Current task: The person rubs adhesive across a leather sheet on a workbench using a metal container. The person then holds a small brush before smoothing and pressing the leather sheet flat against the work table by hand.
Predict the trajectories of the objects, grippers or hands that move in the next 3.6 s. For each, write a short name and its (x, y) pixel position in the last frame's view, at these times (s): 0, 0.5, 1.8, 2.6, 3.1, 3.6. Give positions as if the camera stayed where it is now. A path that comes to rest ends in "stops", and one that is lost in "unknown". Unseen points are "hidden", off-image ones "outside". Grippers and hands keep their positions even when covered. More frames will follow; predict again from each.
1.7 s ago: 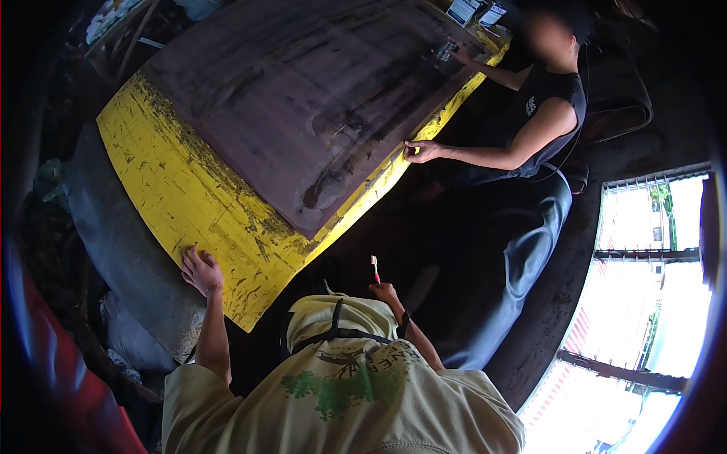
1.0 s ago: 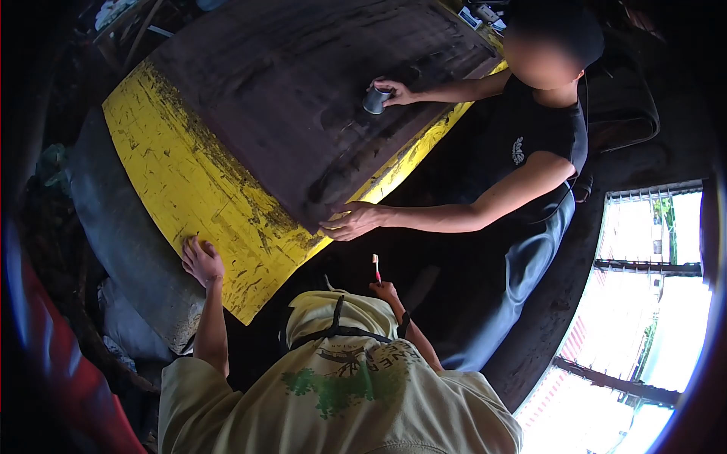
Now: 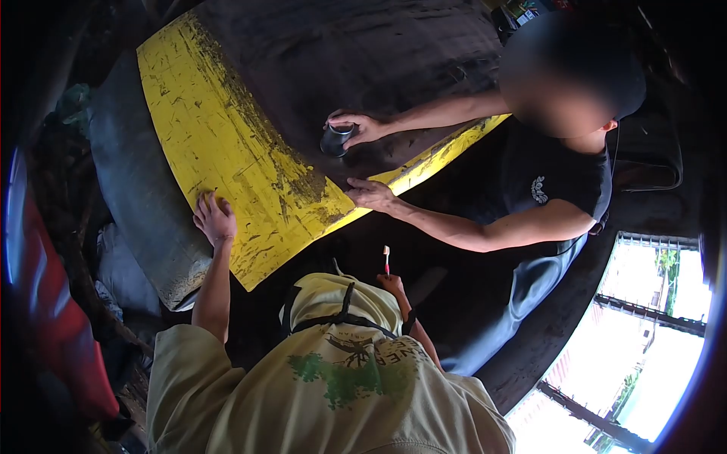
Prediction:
red and white toothbrush: (387, 260) (386, 260) (385, 259) (385, 260) (382, 254) (389, 274)

